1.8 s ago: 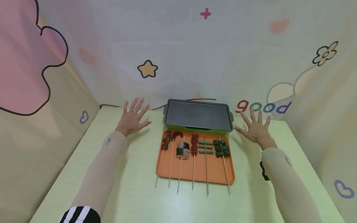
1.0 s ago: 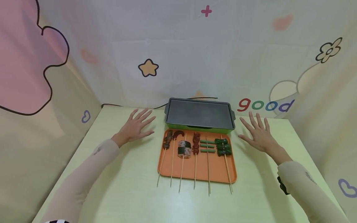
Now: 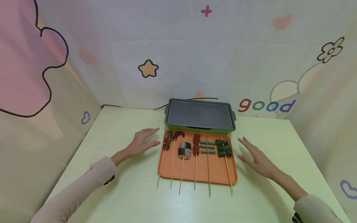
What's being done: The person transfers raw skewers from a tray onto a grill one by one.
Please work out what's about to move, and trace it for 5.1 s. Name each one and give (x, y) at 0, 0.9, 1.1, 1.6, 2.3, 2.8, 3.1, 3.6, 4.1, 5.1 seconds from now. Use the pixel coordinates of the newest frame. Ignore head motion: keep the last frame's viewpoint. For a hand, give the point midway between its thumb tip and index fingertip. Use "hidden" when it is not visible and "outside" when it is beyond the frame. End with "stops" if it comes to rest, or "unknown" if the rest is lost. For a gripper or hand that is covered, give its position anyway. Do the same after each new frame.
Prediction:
green pepper skewer: (224, 149) (224, 149) (224, 149) (224, 150) (226, 152) (224, 150) (225, 142) (223, 127) (225, 117) (225, 114)
left hand: (162, 134) (165, 141) (165, 143) stops
right hand: (235, 145) (232, 169) (230, 172) (230, 176) (234, 177) (236, 180) (233, 175) (225, 159) (224, 143) (226, 138)

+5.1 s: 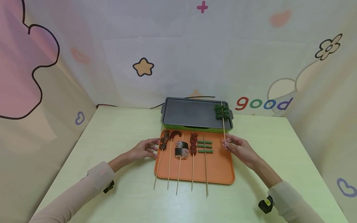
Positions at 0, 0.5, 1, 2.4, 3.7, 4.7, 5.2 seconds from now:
green bean skewer: (205, 149) (205, 149) (205, 149) (205, 149) (205, 142) (206, 116) (207, 116)
right hand: (224, 137) (227, 143) (221, 161) (211, 178) (214, 180) (208, 150) (207, 144)

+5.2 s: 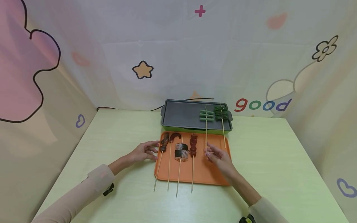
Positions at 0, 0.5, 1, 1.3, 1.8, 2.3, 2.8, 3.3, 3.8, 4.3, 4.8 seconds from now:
red meat skewer: (193, 149) (193, 149) (193, 149) (193, 149) (193, 149) (194, 148) (194, 148) (196, 148) (193, 144) (186, 140) (188, 123)
right hand: (207, 145) (208, 143) (209, 150) (205, 165) (196, 178) (196, 179) (198, 176) (202, 177) (201, 176) (197, 174) (193, 156)

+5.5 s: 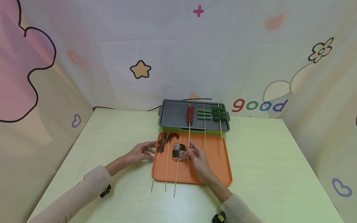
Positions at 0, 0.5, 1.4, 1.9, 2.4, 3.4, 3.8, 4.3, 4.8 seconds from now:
brown meat skewer: (162, 145) (162, 145) (162, 145) (162, 145) (162, 145) (161, 144) (160, 145) (150, 138) (152, 117)
left hand: (160, 147) (160, 147) (160, 147) (160, 147) (158, 162) (159, 172) (157, 173) (155, 166) (156, 150)
right hand: (190, 143) (192, 140) (213, 163) (227, 151) stops

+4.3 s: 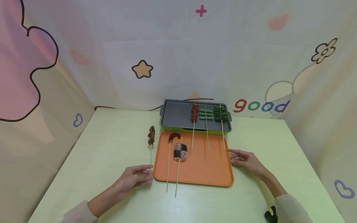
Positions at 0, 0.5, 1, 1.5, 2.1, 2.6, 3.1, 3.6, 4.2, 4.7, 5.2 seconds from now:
brown meat skewer: (151, 138) (153, 117) (165, 114) (168, 113) stops
curved red sausage skewer: (172, 136) (172, 136) (172, 136) (172, 136) (172, 136) (172, 136) (173, 136) (173, 136) (174, 136) (178, 124) (174, 109)
left hand: (156, 166) (158, 150) (165, 143) (168, 136) (166, 144) (167, 171) (171, 177) (172, 174) (171, 176) (172, 171) (172, 145)

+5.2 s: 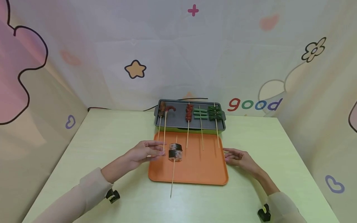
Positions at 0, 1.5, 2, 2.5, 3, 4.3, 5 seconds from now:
seaweed-wrapped roll skewer: (175, 152) (175, 152) (175, 152) (175, 152) (175, 152) (174, 147) (178, 133)
left hand: (166, 145) (165, 138) (167, 168) (172, 179) (173, 177) (171, 176) (175, 163)

